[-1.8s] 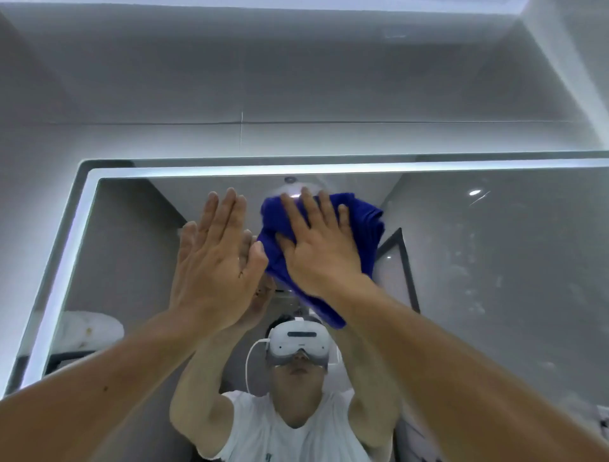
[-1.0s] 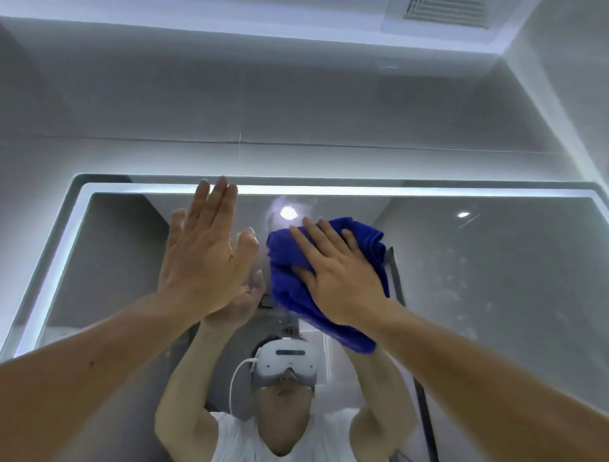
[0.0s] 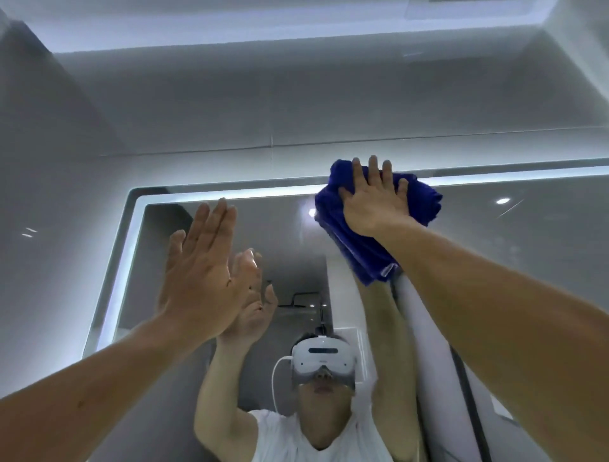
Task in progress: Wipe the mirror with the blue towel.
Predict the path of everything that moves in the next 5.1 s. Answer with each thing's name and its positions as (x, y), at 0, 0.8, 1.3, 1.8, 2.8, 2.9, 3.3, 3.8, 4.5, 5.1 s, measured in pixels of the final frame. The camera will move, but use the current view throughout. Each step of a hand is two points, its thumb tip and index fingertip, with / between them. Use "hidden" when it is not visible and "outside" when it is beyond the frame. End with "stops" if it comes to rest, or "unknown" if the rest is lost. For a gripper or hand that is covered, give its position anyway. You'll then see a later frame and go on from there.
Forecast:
blue towel: (373, 213) (402, 269) outside (472, 407) outside outside outside outside outside outside
left hand: (246, 250)/(228, 199) (264, 328)/(251, 269) (303, 427)/(278, 355) outside/(325, 397) outside outside outside outside outside outside
right hand: (346, 186)/(357, 159) (376, 243)/(391, 210) outside/(327, 435) (421, 383)/(427, 334) outside outside outside outside outside outside

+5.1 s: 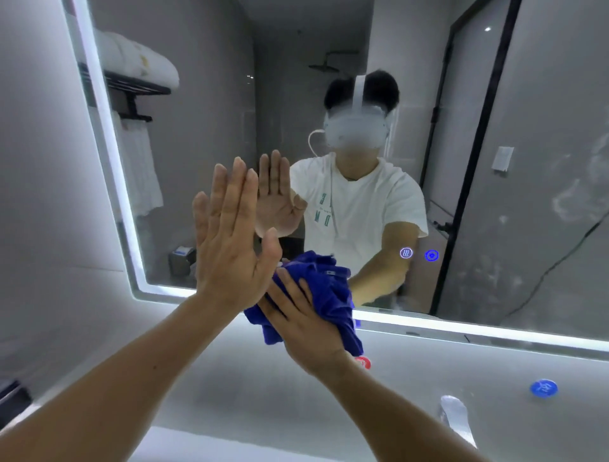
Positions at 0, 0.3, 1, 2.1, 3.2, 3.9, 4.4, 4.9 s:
blue towel: (306, 301) (337, 309) (493, 283) (520, 240) (488, 54) outside (531, 14) outside
left hand: (266, 226)/(245, 172) (277, 234)/(258, 183) (371, 233)/(355, 180) (375, 184)/(356, 123) (294, 113)/(265, 45) outside outside outside
right hand: (295, 319)/(268, 288) (331, 325)/(302, 299) (459, 285)/(471, 250) (491, 232)/(489, 202) (454, 17)/outside outside outside outside

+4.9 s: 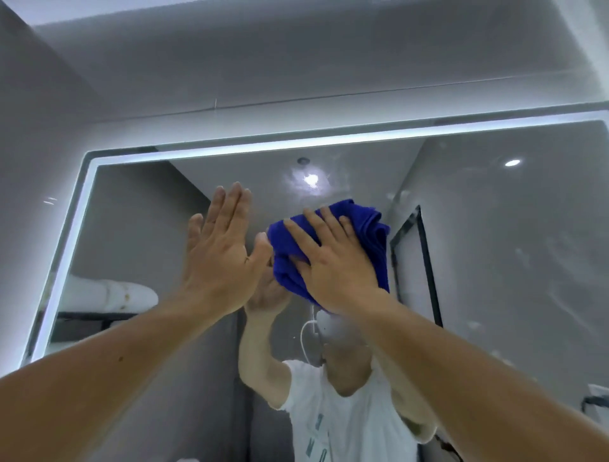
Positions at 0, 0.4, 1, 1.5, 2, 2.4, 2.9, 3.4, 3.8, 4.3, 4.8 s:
blue towel: (329, 251) (370, 225) (328, 235) (299, 175) (351, 178) (285, 206) (358, 218) (313, 338) (351, 296) (357, 400) (398, 375)
left hand: (259, 232)/(242, 184) (245, 223)/(234, 177) (244, 198)/(234, 156) (228, 183)/(217, 138) (218, 176)/(206, 131) (226, 193)/(216, 151) (223, 231)/(217, 190) (221, 268)/(208, 221) (206, 305)/(194, 251) (229, 320)/(216, 266) (282, 363)/(264, 305)
right hand: (295, 252)/(291, 220) (344, 206)/(344, 174) (308, 227)/(297, 195) (265, 162)/(271, 129) (325, 157)/(328, 125) (250, 196)/(245, 169) (332, 198)/(333, 165) (276, 354)/(273, 314) (315, 276)/(323, 241) (328, 424)/(309, 376) (356, 362)/(365, 317)

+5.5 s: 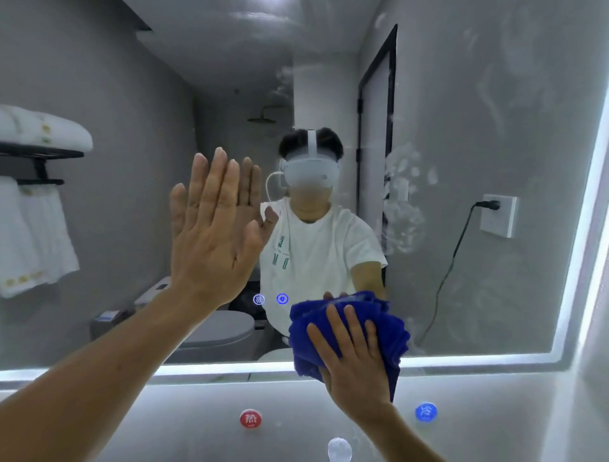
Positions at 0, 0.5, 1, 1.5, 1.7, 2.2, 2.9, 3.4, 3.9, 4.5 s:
blue towel: (348, 339) (385, 226) (381, 341) (366, 256) (385, 284) (369, 184) (369, 125) (355, 217) (314, 89) (284, 15)
left hand: (251, 216)/(227, 162) (284, 226)/(262, 174) (294, 228)/(274, 176) (294, 195)/(274, 139) (289, 191)/(265, 135) (280, 150)/(256, 88) (249, 137)/(221, 72) (246, 133)/(221, 63) (203, 103)/(170, 22) (164, 35)/outside
right hand: (319, 352)/(313, 316) (352, 212)/(365, 177) (369, 361)/(347, 326) (333, 251)/(339, 216) (357, 282)/(359, 247) (330, 179)/(359, 136) (342, 101)/(348, 59) (314, 202)/(316, 170) (271, 58)/(283, 23) outside

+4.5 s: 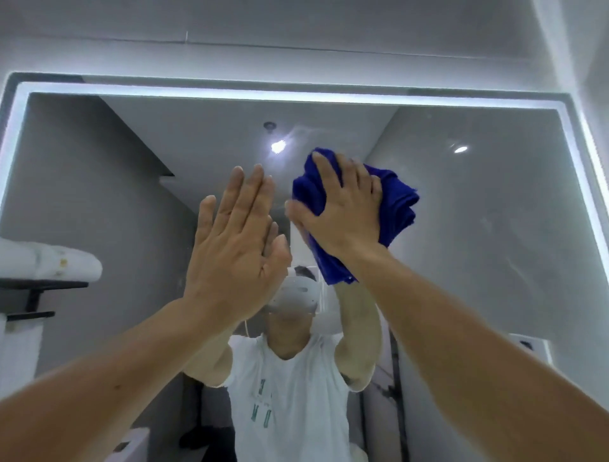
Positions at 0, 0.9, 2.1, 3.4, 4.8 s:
blue towel: (351, 210) (388, 223) (357, 130) (452, 306) (447, 339)
left hand: (274, 233)/(265, 176) (323, 181)/(308, 133) (275, 148)/(259, 100) (360, 217)/(342, 168) (371, 253)/(353, 203)
right hand: (299, 197)/(317, 162) (347, 218)/(342, 181) (323, 97)/(333, 66) (408, 296)/(405, 255) (410, 355)/(391, 311)

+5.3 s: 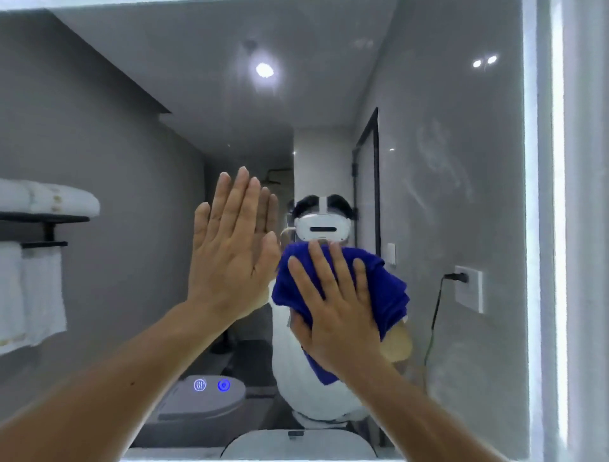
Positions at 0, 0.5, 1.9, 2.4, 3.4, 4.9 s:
blue towel: (338, 301) (352, 377) (365, 427) (459, 307) (386, 371) (331, 303)
left hand: (266, 232)/(249, 180) (238, 272)/(225, 221) (305, 299)/(290, 253) (343, 312)/(332, 267) (323, 277)/(305, 225) (243, 236)/(224, 183)
right hand: (296, 301)/(298, 255) (318, 377)/(304, 336) (330, 441)/(322, 405) (420, 289)/(447, 253) (350, 377)/(345, 333) (300, 316)/(281, 272)

